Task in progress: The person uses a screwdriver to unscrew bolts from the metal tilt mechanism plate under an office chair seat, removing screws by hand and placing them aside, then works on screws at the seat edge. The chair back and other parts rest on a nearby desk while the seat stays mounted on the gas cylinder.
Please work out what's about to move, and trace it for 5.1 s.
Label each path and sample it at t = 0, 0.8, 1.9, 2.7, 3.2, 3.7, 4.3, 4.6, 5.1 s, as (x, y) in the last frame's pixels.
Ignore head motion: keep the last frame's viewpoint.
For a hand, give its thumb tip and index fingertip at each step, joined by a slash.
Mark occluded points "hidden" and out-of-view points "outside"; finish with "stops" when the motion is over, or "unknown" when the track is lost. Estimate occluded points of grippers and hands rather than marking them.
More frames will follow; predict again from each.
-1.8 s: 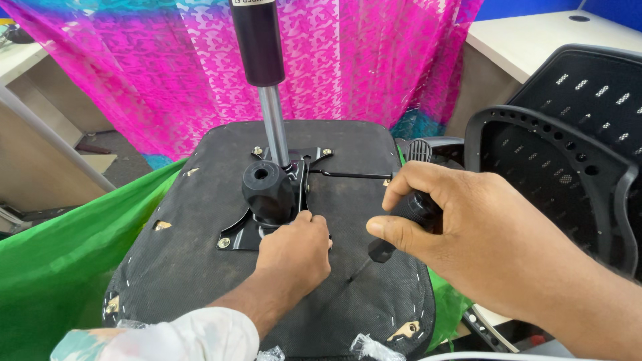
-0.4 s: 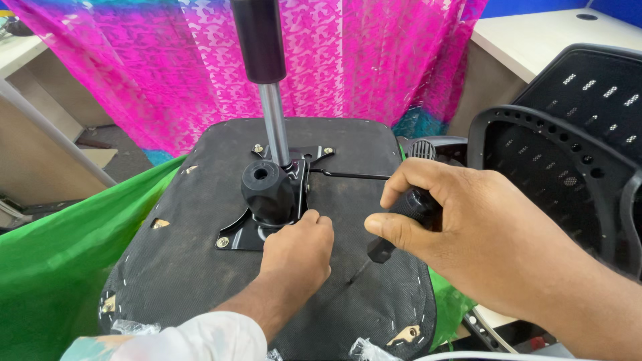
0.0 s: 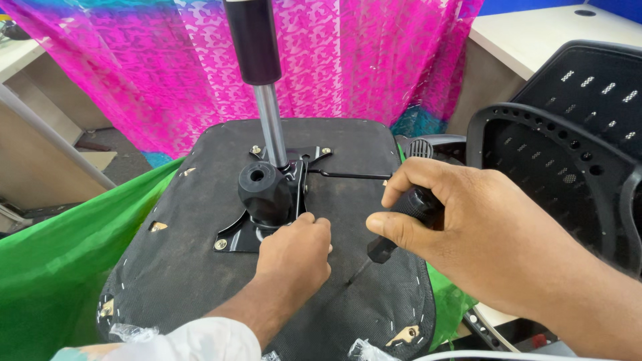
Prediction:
black-handled screwdriver: (389, 240) (385, 241) (382, 245) (376, 248) (391, 218) (380, 173) (348, 193) (338, 193) (330, 194)
right hand: (378, 228)/(401, 224) (375, 231)/(399, 226) (366, 237)/(392, 230) (358, 244)/(385, 229) (381, 211)/(406, 183) (381, 160)/(389, 122) (349, 182)/(353, 149) (351, 185)/(334, 157) (345, 187)/(321, 162)

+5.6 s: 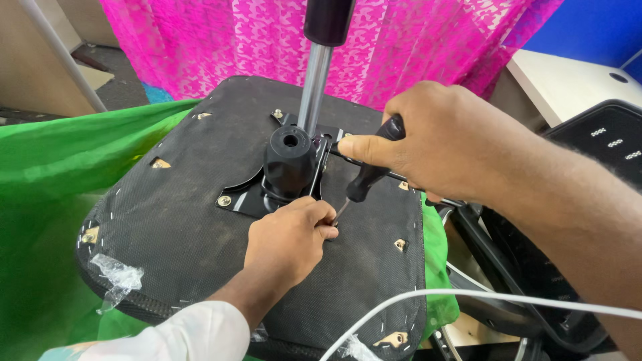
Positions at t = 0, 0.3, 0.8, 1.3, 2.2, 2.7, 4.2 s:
black-handled screwdriver: (367, 176) (368, 170) (376, 175) (385, 174) (426, 181) (418, 177) (410, 178)
left hand: (334, 230)/(329, 226) (332, 227)/(332, 224) (339, 226)/(338, 226) (337, 231)/(340, 228) (353, 239)/(355, 231) (358, 238)/(354, 232) (372, 229)/(366, 225)
right hand: (361, 153)/(406, 159) (400, 142)/(390, 114) (389, 131)/(395, 133) (394, 149)/(394, 137) (432, 161)/(432, 161) (437, 184)/(422, 168) (414, 183)/(411, 159)

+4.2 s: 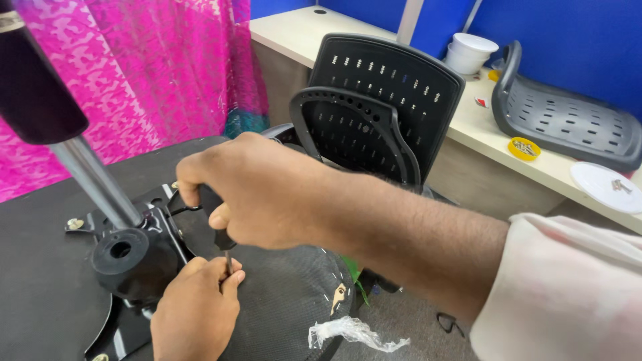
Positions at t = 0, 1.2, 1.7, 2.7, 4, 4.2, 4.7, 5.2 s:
black-handled screwdriver: (218, 223) (218, 224) (289, 240) (604, 235) (550, 184) (497, 215) outside (380, 312)
long brass-coloured bolt: hidden hidden hidden hidden (512, 192) (480, 230) outside outside
left hand: (240, 272)/(234, 272) (233, 283)/(232, 272) (253, 265)/(258, 255) (445, 239)/(446, 233) (507, 220)/(496, 210) (502, 241)/(485, 223) outside outside
right hand: (224, 226)/(206, 205) (239, 243)/(205, 204) (296, 253)/(308, 225) (574, 228)/(563, 228) (535, 199)/(532, 204) (479, 230)/(475, 231) outside (381, 343)/(371, 332)

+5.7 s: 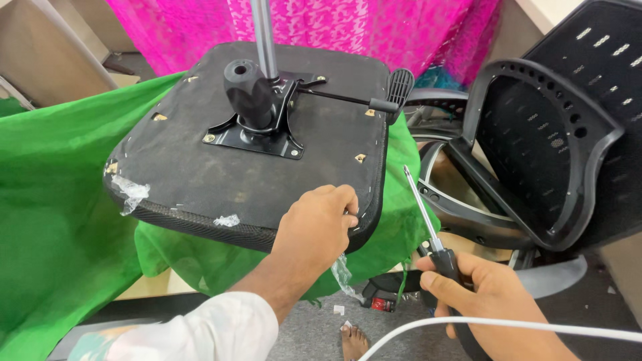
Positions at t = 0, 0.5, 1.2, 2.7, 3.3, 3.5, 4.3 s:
black-handled screwdriver: (444, 264) (414, 241) (414, 239) (408, 162) (384, 160) stops
left hand: (354, 221)/(347, 214) (355, 239)/(345, 233) (348, 227)/(363, 214) (355, 238)/(359, 223) (350, 231)/(353, 222) (347, 224)/(357, 218) (357, 227)/(353, 219)
right hand: (427, 279)/(426, 275) (399, 260)/(398, 250) (404, 265)/(398, 248) (430, 157)/(404, 128) (407, 149)/(380, 116) (383, 142)/(404, 119) (380, 129)/(414, 123)

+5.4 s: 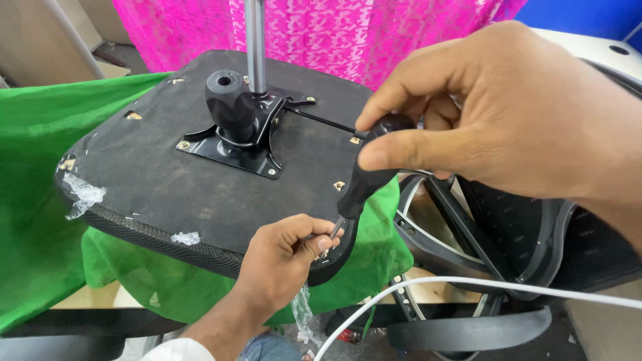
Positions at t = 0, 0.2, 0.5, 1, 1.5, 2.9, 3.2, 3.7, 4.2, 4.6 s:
black-handled screwdriver: (362, 185) (357, 183) (360, 177) (345, 170) (341, 176) (357, 175) (356, 175) (358, 177) (356, 179) (335, 162)
left hand: (332, 241)/(337, 232) (333, 244)/(332, 236) (330, 236)/(335, 232) (328, 238)/(329, 232) (332, 224)/(335, 211) (339, 217)/(348, 210) (342, 227)/(339, 230) (338, 232)/(336, 226) (328, 227)/(338, 225) (325, 227)/(333, 223)
right hand: (378, 155)/(375, 137) (362, 146)/(377, 133) (383, 139)/(362, 120) (362, 151)/(338, 125) (345, 148)/(350, 111) (381, 141)/(358, 112) (378, 130)/(397, 111) (376, 138)/(406, 118) (363, 137)/(376, 117) (363, 125)/(336, 94)

